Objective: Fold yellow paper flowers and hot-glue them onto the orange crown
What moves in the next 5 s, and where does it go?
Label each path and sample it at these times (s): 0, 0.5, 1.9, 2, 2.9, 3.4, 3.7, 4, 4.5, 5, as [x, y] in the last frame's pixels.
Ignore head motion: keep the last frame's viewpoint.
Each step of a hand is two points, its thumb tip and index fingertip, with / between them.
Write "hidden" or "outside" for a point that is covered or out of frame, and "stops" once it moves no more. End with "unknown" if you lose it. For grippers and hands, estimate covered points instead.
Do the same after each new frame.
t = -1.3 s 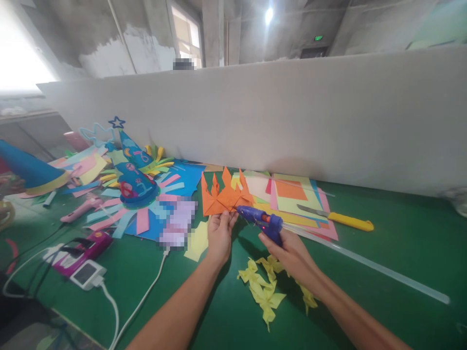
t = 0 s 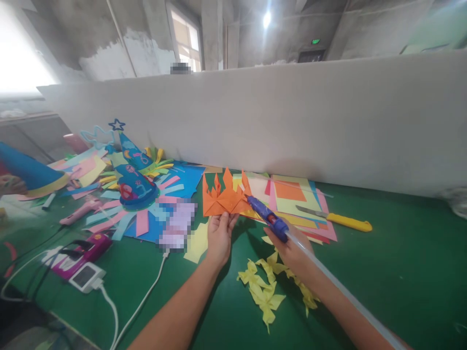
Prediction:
blue hot glue gun: [270, 218] [266, 218] [298, 224] stops
yellow paper flower: [268, 239] [268, 239] [268, 239] [268, 239] [272, 242] [255, 213] [237, 202] [231, 204] stops
right hand: [266, 228]/[266, 223] [263, 229]/[265, 237] [285, 236]/[276, 241] [287, 238]/[276, 245] [286, 240]/[277, 249] [268, 216]/[260, 217] [246, 210]/[239, 209] [242, 210]/[232, 209] stops

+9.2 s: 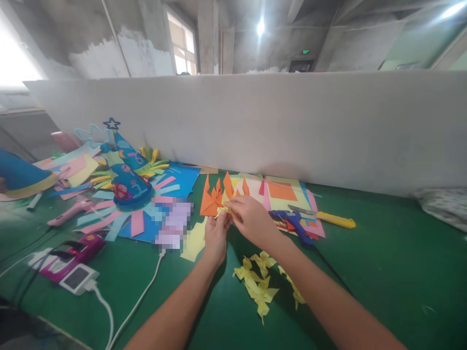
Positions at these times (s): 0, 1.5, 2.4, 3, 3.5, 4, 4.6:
orange paper crown: [222, 198] [221, 199] [220, 197] [225, 197] [232, 200] [233, 203] [236, 206]
right hand: [233, 211]/[223, 207] [233, 215]/[221, 207] [239, 224]/[225, 214] [246, 234]/[228, 220] [246, 224]/[230, 213] [269, 233]/[253, 220] [299, 242]/[292, 233]

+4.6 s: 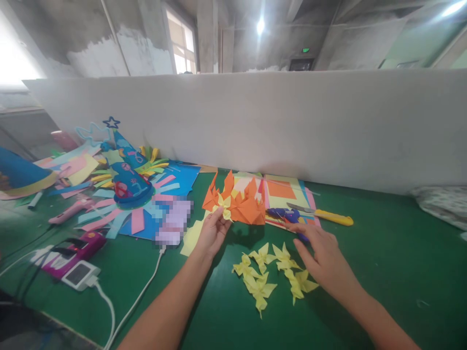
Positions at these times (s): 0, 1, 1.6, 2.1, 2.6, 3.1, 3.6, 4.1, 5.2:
blue hot glue gun: [289, 217] [289, 217] [289, 217] [289, 217] [290, 217] [297, 215] [279, 217] [268, 223] [269, 224]
yellow paper flower: [223, 207] [228, 209] [225, 206] [213, 204] [210, 203] [209, 203] [211, 202] stops
left hand: [222, 207]/[223, 209] [227, 209]/[229, 209] [223, 206]/[227, 204] [240, 216]/[237, 210] [236, 214]/[229, 212] [235, 214]/[229, 210] [239, 215]/[231, 209] [241, 216]/[233, 211] [242, 216]/[234, 212]
right hand: [296, 238]/[289, 229] [256, 215]/[263, 180] [254, 211]/[260, 177] [245, 208]/[248, 178] [295, 224]/[301, 220] [305, 227]/[301, 227] [276, 235]/[271, 234] [267, 236]/[262, 237] [266, 236]/[268, 243]

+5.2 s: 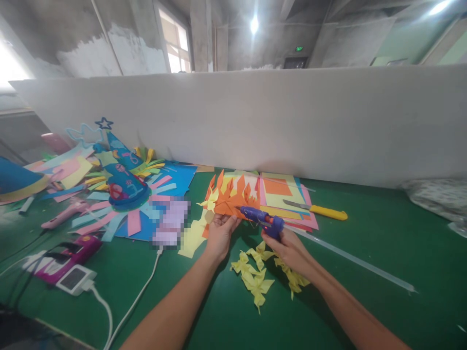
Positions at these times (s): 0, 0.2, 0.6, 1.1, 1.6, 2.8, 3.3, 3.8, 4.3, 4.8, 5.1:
orange paper crown: [231, 198] [231, 198] [231, 199] [230, 200] [228, 200] [224, 198] [227, 198] [221, 197] stops
blue hot glue gun: [265, 221] [264, 222] [266, 220] [269, 221] [284, 206] [279, 222] stops
yellow paper flower: [209, 201] [209, 201] [207, 201] [207, 202] [201, 201] stops
yellow paper flower: [260, 255] [260, 255] [260, 255] [260, 255] [260, 255] [257, 257] [254, 248] [226, 197] [223, 198] [224, 200] [224, 202]
left hand: [239, 215]/[231, 211] [238, 215]/[230, 211] [236, 214]/[228, 206] [235, 213]/[227, 207] [229, 212]/[221, 208] [226, 210]/[217, 208] [229, 212]/[221, 204] [228, 211]/[220, 205] [229, 211]/[221, 202] [229, 212]/[220, 208] [226, 209]/[221, 201]
right hand: [262, 233]/[265, 240] [263, 234]/[264, 242] [265, 234]/[268, 241] [267, 231]/[265, 230] [282, 214]/[283, 219] [264, 249]/[263, 257] [261, 240]/[260, 248] [238, 200]/[238, 205] [234, 202]/[237, 207] [232, 202]/[238, 208] [231, 204]/[237, 209]

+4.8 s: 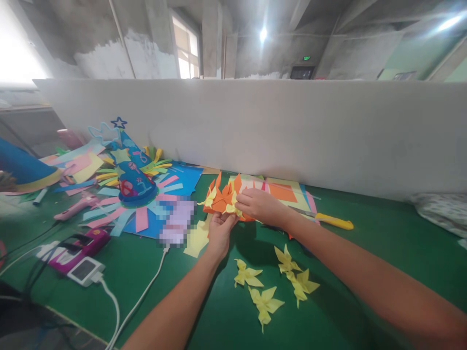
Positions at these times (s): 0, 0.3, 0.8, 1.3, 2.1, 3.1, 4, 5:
yellow paper flower: [209, 199] [209, 200] [208, 200] [202, 201] [202, 201] [208, 199] [200, 200] [199, 200]
left hand: [237, 214]/[228, 210] [235, 211]/[228, 203] [234, 211]/[227, 201] [227, 208]/[223, 206] [229, 208]/[222, 207] [234, 213]/[227, 208] [229, 207]/[222, 206] [225, 206]/[219, 210]
right hand: [240, 205]/[245, 210] [239, 206]/[244, 212] [237, 208]/[240, 214] [243, 222]/[241, 225] [230, 274]/[232, 283] [226, 206]/[227, 210] [243, 233]/[240, 231] [238, 229]/[238, 232]

